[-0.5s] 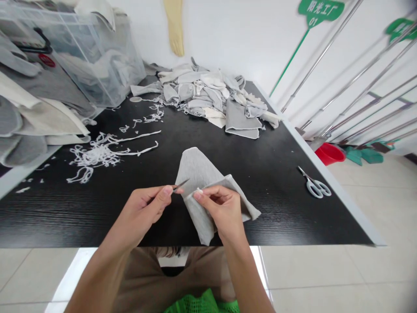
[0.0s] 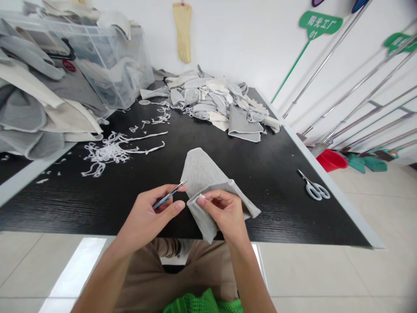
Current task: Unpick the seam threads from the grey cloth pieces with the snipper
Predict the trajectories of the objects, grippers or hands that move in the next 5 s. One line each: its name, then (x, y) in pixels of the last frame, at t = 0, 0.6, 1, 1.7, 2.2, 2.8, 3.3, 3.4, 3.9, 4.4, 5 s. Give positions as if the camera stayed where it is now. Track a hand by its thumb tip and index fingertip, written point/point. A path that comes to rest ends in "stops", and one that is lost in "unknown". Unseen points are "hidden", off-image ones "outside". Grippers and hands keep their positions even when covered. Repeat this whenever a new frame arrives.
blue thread snipper: (167, 197) (183, 192) (181, 189) (181, 217) (175, 222) (172, 226) (175, 225) (175, 225) (169, 215) (83, 161) (143, 184)
light grey cloth piece: (211, 183) (213, 187) (216, 189) (216, 189) (215, 188) (214, 191) (215, 192) (216, 192) (215, 190) stops
left hand: (184, 200)/(186, 190) (202, 200)/(196, 207) (203, 198)/(197, 205) (186, 220)/(193, 206) (184, 224)/(187, 212) (190, 223)/(192, 217) (192, 222)/(196, 217) (191, 223)/(195, 219) (185, 211)/(188, 213) (99, 159)/(88, 157) (148, 185)/(147, 178)
right hand: (197, 200)/(201, 199) (194, 208)/(196, 209) (196, 211)/(199, 209) (199, 215)/(202, 213) (199, 214)/(201, 214) (197, 220)/(199, 223) (198, 221)/(200, 223) (198, 221)/(200, 222) (196, 216)/(196, 217) (194, 210)/(195, 212) (196, 209)/(198, 211)

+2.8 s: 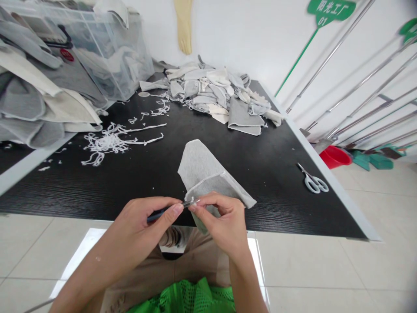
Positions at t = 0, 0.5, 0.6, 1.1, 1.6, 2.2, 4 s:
blue thread snipper: (167, 210) (169, 209) (170, 209) (164, 200) (81, 148) (140, 173) hidden
left hand: (183, 208)/(187, 204) (185, 206)/(190, 203) (185, 208)/(189, 205) (180, 197)/(183, 200) (96, 146)/(86, 145) (146, 174)/(145, 167) unknown
right hand: (191, 205)/(192, 208) (191, 207)/(194, 208) (192, 207)/(194, 208) (190, 202)/(191, 203) (188, 197)/(190, 199) (191, 196)/(194, 198) (198, 197)/(200, 197)

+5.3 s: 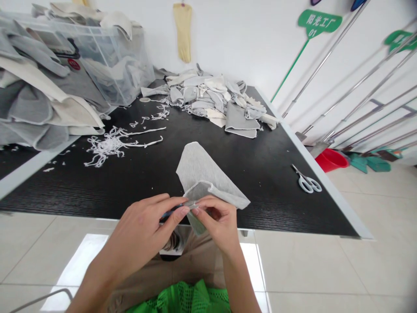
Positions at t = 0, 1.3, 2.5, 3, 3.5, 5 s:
blue thread snipper: (173, 210) (165, 202) (167, 212) (167, 211) (129, 176) (151, 189)
left hand: (185, 212)/(187, 203) (174, 199)/(180, 197) (176, 211)/(180, 207) (176, 209)/(180, 210) (132, 176)/(132, 174) (154, 191)/(157, 179)
right hand: (194, 209)/(194, 208) (191, 207)/(192, 208) (189, 212)/(191, 213) (189, 212)/(192, 211) (189, 209)/(192, 209) (203, 221)/(206, 208)

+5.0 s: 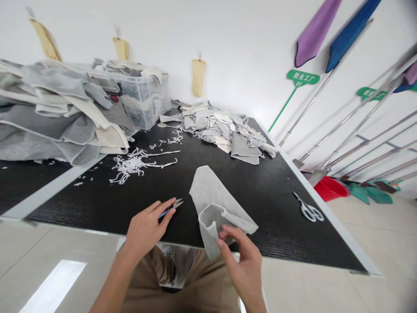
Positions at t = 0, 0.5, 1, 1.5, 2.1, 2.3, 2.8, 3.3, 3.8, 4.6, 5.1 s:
light grey cloth piece: (217, 207) (219, 208) (252, 208) (259, 212) (272, 178) (287, 160) (244, 171) (231, 171) (228, 171) (230, 174) (229, 176)
left hand: (173, 210)/(174, 199) (170, 208)/(171, 198) (177, 206)/(178, 190) (210, 212)/(221, 190) (210, 165)/(213, 161) (220, 145)/(218, 143) (215, 153)/(211, 158) (210, 149)/(206, 149) (214, 148)/(208, 153) (199, 165)/(201, 159) (194, 171)/(199, 171)
right hand: (220, 242)/(222, 229) (216, 234)/(215, 241) (292, 205)/(290, 193) (315, 225)/(317, 209) (373, 183)/(376, 175) outside (309, 150)/(309, 144) (271, 184)/(269, 182) (258, 179)/(257, 181) (229, 178)/(229, 173) (212, 190)/(208, 186)

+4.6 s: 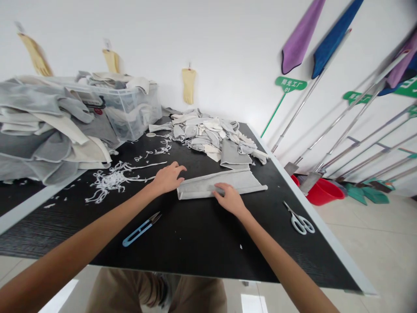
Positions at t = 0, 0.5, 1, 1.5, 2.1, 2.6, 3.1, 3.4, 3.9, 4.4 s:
light grey cloth piece: (220, 183) (219, 186) (220, 191) (220, 192) (227, 185) (184, 81) (46, 95) stops
left hand: (183, 179)/(186, 171) (178, 185)/(184, 184) (178, 181)/(179, 183) (177, 181)/(178, 183) (175, 182)/(181, 182) (174, 188)/(182, 187) (175, 187)/(183, 187) stops
right hand: (214, 191)/(214, 186) (195, 206)/(191, 202) (197, 217)/(189, 221) (196, 217)/(188, 220) (212, 183)/(209, 181) (162, 17)/(167, 23) unknown

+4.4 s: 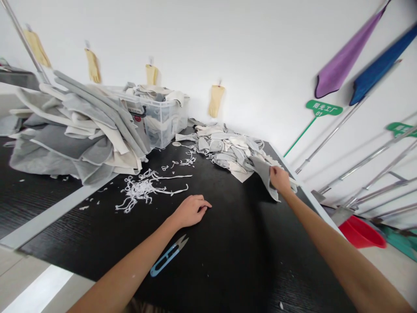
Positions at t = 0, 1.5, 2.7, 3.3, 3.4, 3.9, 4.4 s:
grey cloth piece with white edging: (266, 176) (259, 209) (268, 218) (280, 193) (289, 188) (306, 165) (246, 203)
left hand: (206, 207)/(213, 208) (259, 216)/(240, 221) (290, 193)/(270, 206) (249, 145)/(248, 134) (245, 133)/(245, 120) (231, 81)/(218, 90) (214, 136)/(211, 136)
right hand: (270, 168)/(268, 169) (292, 151)/(286, 156) (263, 224)/(291, 203) (377, 191)/(356, 184) (405, 176)/(382, 170) outside (317, 166)/(315, 169)

